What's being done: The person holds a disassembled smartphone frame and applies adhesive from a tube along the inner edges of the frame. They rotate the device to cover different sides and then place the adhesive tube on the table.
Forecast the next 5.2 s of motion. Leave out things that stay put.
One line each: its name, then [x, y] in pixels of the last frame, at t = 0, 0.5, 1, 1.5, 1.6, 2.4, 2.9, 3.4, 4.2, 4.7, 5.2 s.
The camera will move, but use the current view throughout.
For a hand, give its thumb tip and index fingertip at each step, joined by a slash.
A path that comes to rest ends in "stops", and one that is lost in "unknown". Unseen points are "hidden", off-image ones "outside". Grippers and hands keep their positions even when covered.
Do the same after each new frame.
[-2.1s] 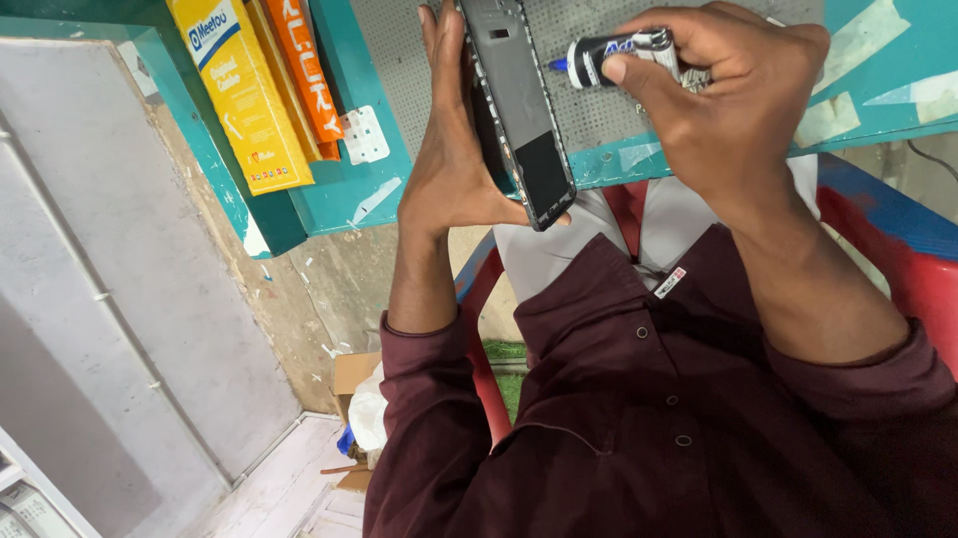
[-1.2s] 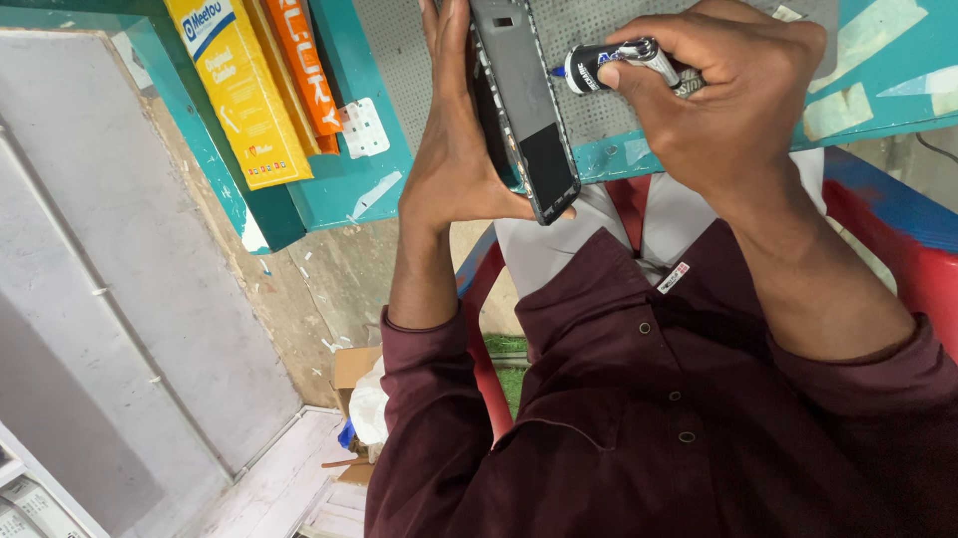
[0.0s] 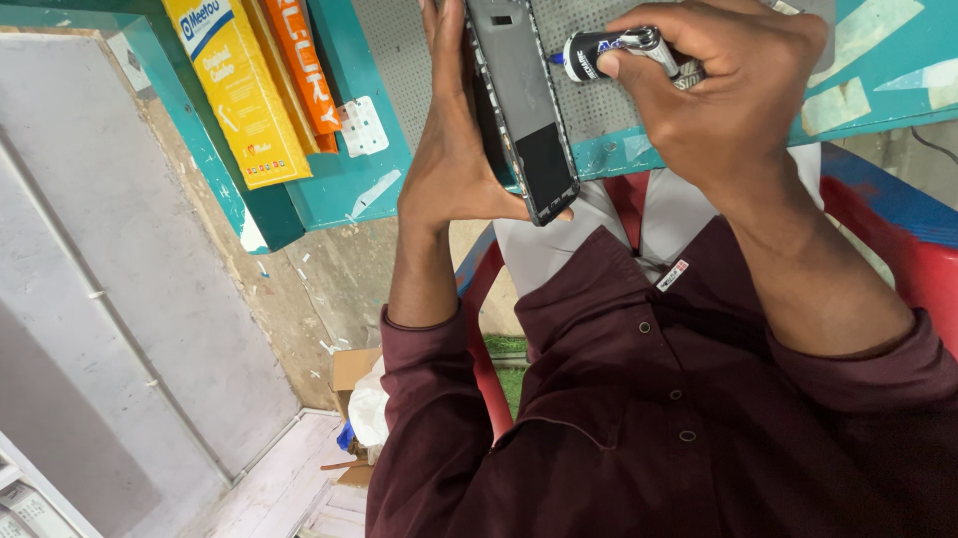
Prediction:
disassembled smartphone frame: [521, 94] [520, 94] [518, 95] [517, 95] [513, 94] [466, 52] [480, 61] [487, 122] [472, 139] stops
black adhesive tube with blue nozzle: [618, 54] [619, 58] [616, 57] [636, 25] [667, 14] [734, 65] [754, 49] [659, 57] [617, 61] stops
left hand: [570, 218]/[441, 5] [571, 218]/[440, 9] [564, 217]/[443, 5] [565, 219]/[435, 6] [562, 219]/[425, 14] [536, 113]/[400, 69] [551, 169]/[426, 110] [543, 190]/[453, 171] [513, 193]/[415, 204] stops
right hand: [622, 48]/[625, 35] [618, 46]/[616, 41] [614, 45]/[615, 40] [645, 27]/[655, 35] [720, 5]/[716, 19] [736, 78]/[751, 50] [754, 60]/[768, 28] [654, 60]/[667, 30] [609, 65]/[619, 39] [602, 60]/[617, 37] [607, 69]/[613, 34]

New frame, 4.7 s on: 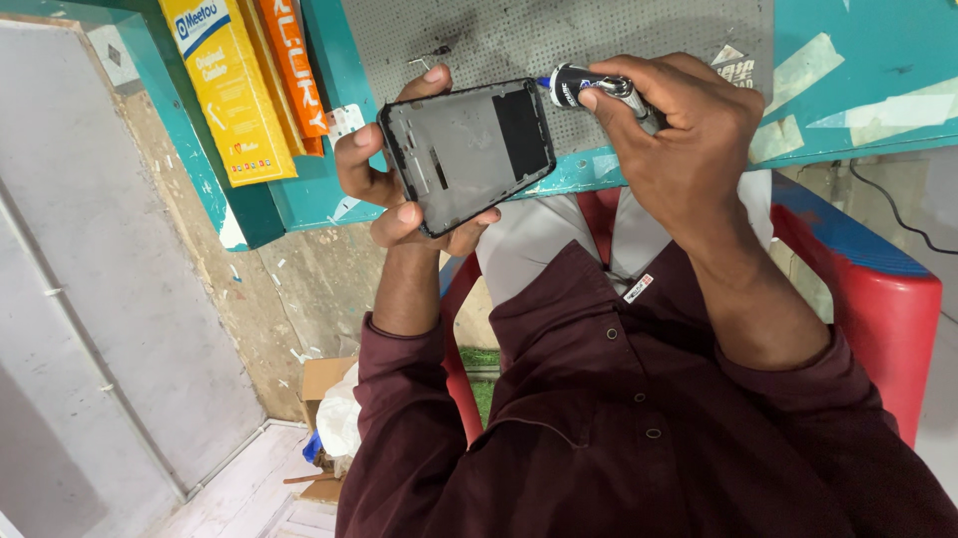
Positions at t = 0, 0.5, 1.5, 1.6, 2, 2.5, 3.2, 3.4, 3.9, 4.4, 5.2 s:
disassembled smartphone frame: [469, 152] [469, 154] [471, 151] [473, 149] [475, 148] [477, 148] [477, 146] [477, 148] [478, 147] [479, 147] [455, 228]
black adhesive tube with blue nozzle: [596, 90] [596, 94] [597, 96] [596, 96] [597, 100] [600, 104] [601, 111] [601, 113] [604, 117] [606, 121] [799, 57]
left hand: [503, 203]/[414, 206] [504, 204]/[416, 206] [509, 198]/[423, 203] [511, 197]/[425, 203] [516, 193]/[431, 200] [518, 193]/[433, 200] [512, 190]/[432, 200] [512, 192]/[432, 199] [513, 193]/[433, 196] [509, 191]/[434, 196] [397, 331]/[291, 255]
right hand: [587, 89]/[600, 70] [591, 98]/[597, 68] [598, 95]/[600, 72] [598, 96]/[601, 75] [598, 98]/[605, 79] [600, 101]/[606, 80] [601, 106]/[605, 92] [598, 109]/[604, 91] [606, 111]/[607, 100] [608, 114]/[609, 99] [787, 68]/[811, 54]

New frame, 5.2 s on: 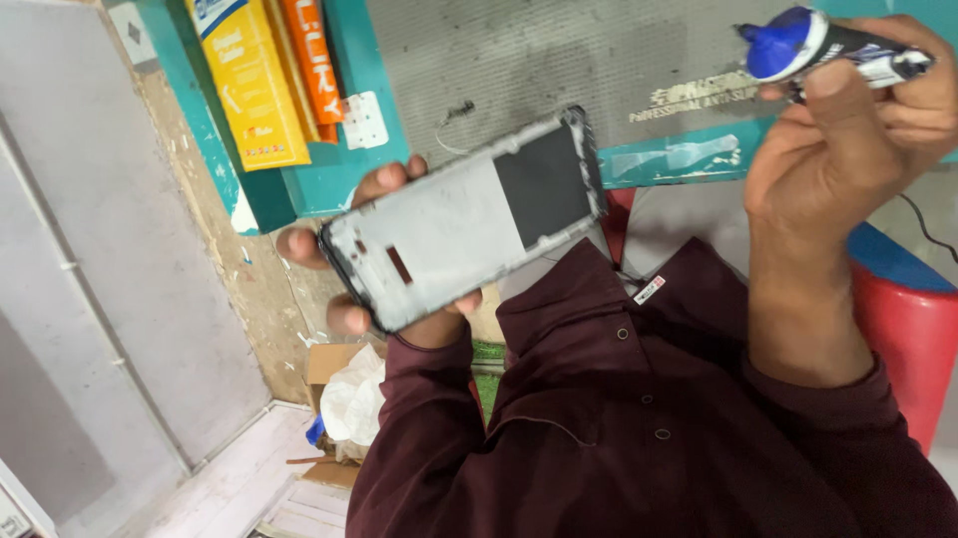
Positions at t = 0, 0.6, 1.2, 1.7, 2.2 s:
disassembled smartphone frame: [464, 221] [451, 266] [450, 270] [453, 269] [428, 234]
black adhesive tube with blue nozzle: [835, 52] [843, 33] [840, 36] [841, 36] hidden
left hand: [402, 324]/[296, 244] [373, 399]/[266, 330] [372, 392]/[262, 327] [380, 392]/[276, 334] [413, 337]/[292, 329]
right hand: [821, 64]/[848, 50] [830, 50]/[853, 39] [829, 50]/[840, 45] [832, 47]/[841, 42] [870, 36]/[883, 19]

